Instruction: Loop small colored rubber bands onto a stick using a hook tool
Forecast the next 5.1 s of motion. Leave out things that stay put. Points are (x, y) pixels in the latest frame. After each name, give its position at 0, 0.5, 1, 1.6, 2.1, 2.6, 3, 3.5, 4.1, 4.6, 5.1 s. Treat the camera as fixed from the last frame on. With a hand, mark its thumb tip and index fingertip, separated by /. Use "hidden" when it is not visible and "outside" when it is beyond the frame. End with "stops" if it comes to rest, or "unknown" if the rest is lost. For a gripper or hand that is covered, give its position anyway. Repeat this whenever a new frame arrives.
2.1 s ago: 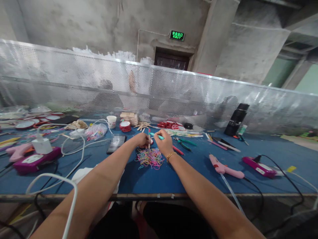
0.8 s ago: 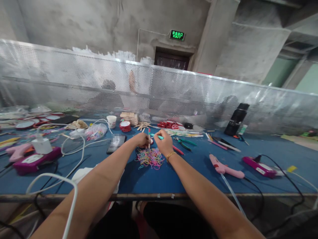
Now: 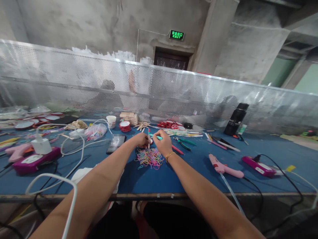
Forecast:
right hand: (155, 135)/(155, 138) (156, 135)/(156, 137) (156, 134)/(156, 137) (156, 135)/(156, 137) (156, 134)/(156, 137) (156, 134)/(157, 136) (157, 134)/(157, 136) (157, 134)/(157, 136) (156, 134)/(156, 136) (159, 131)/(156, 131) (158, 140)/(158, 139)

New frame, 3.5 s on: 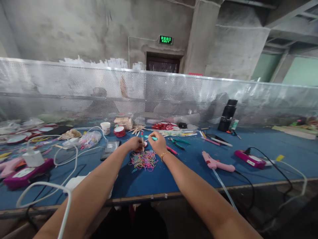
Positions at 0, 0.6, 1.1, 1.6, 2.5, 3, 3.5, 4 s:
teal marker pen: (152, 138) (150, 139) (155, 136) (149, 141) (151, 145) stops
small red craft piece: hidden hidden hidden hidden (169, 126) (168, 114) (171, 127) (167, 116)
right hand: (150, 137)/(150, 139) (149, 137)/(149, 140) (152, 134)/(149, 134) (152, 143)/(152, 142) (167, 127)/(172, 126) (167, 117)/(167, 116) (170, 129)/(173, 128) (168, 117)/(169, 117)

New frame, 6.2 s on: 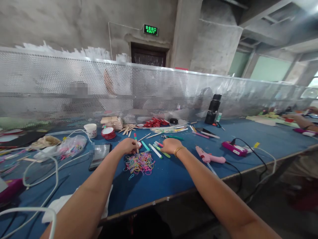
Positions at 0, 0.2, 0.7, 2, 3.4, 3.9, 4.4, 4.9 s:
teal marker pen: (145, 145) (145, 145) (145, 145) (167, 138) (164, 151) stops
light green marker pen: (163, 152) (163, 152) (163, 152) (163, 152) (162, 141) (137, 139) (139, 143) (145, 144)
right hand: (163, 149)/(165, 147) (164, 140)/(165, 140) (154, 139)/(154, 141) (169, 148)/(171, 147) (163, 145)/(166, 146) (137, 140)/(137, 137) (138, 143)/(137, 140) (142, 142)/(142, 144)

